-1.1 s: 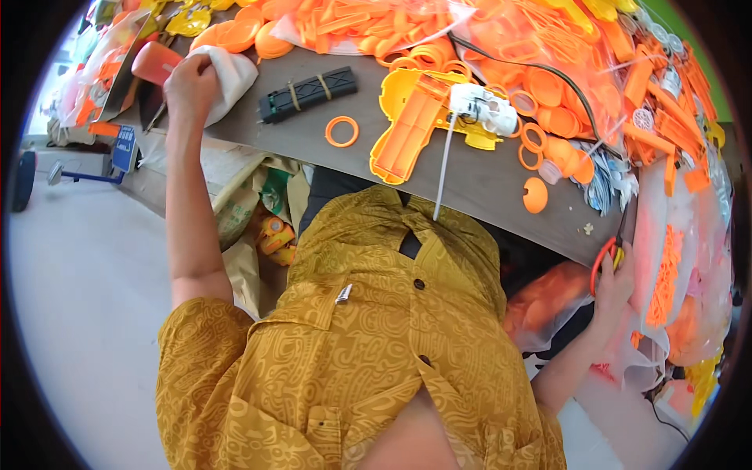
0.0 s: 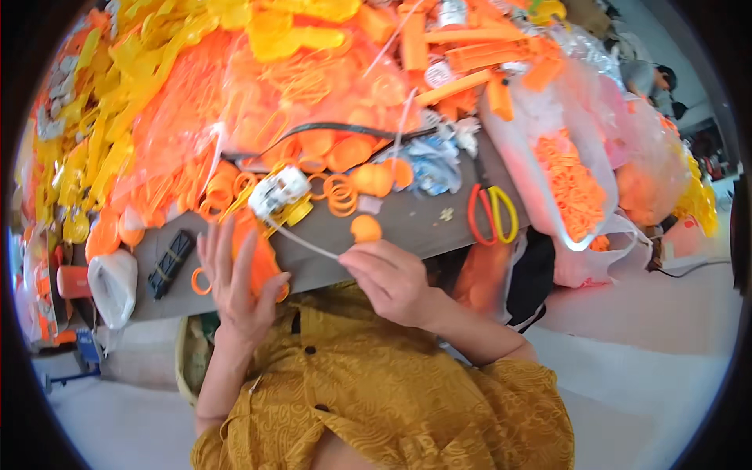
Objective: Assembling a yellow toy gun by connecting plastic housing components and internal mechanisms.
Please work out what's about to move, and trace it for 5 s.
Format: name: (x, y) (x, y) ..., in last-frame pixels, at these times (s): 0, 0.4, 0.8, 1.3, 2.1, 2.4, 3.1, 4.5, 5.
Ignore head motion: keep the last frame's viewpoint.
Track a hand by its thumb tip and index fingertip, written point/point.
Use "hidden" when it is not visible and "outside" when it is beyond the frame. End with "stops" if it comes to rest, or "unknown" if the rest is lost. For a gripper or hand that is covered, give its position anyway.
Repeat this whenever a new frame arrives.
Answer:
yellow and orange toy gun assembly: (259, 217) (259, 217) (259, 217) (259, 217) (259, 217) (259, 217) (259, 217) (263, 233) (256, 247)
thin translucent tube: (304, 243) (316, 261) (329, 240) (351, 230) (339, 233) (332, 236) (301, 258) (333, 226) (324, 232)
translucent plastic cap: (369, 204) (369, 204) (389, 205) (337, 226) (323, 241) (312, 246) (298, 260) (298, 211) (292, 217)
left hand: (279, 271)/(254, 232) (322, 276)/(323, 262) (304, 248)/(302, 243) (303, 245)/(301, 240) (297, 246)/(294, 244) (295, 247)/(292, 242) (302, 272)/(289, 245) (297, 225)/(297, 203) (288, 230)/(292, 208)
right hand: (353, 267)/(349, 258) (347, 273)/(348, 261) (391, 218)/(395, 209) (355, 222)/(336, 211) (322, 258)/(316, 217) (310, 269)/(306, 223) (302, 263)/(300, 250) (328, 219)/(322, 196) (327, 234)/(314, 211)

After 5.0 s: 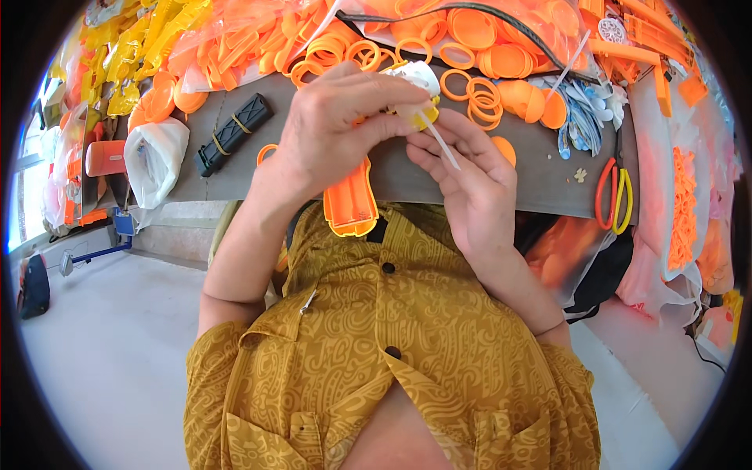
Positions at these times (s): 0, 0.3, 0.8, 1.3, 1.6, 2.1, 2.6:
yellow and orange toy gun assembly: (355, 135) (352, 146) (343, 154) (344, 151) (278, 160) stops
left hand: (405, 125)/(420, 98) (401, 117)/(406, 87) (394, 111)/(400, 94) (393, 125)/(403, 103) (91, 126)/(106, 107) (47, 274)/(60, 265) (73, 324)/(101, 311)
right hand: (453, 145)/(440, 111) (444, 151)/(431, 111) (426, 163)/(422, 110) (435, 151)/(426, 105) (462, 156)/(470, 111) (254, 315)/(229, 212) (270, 339)/(242, 240)

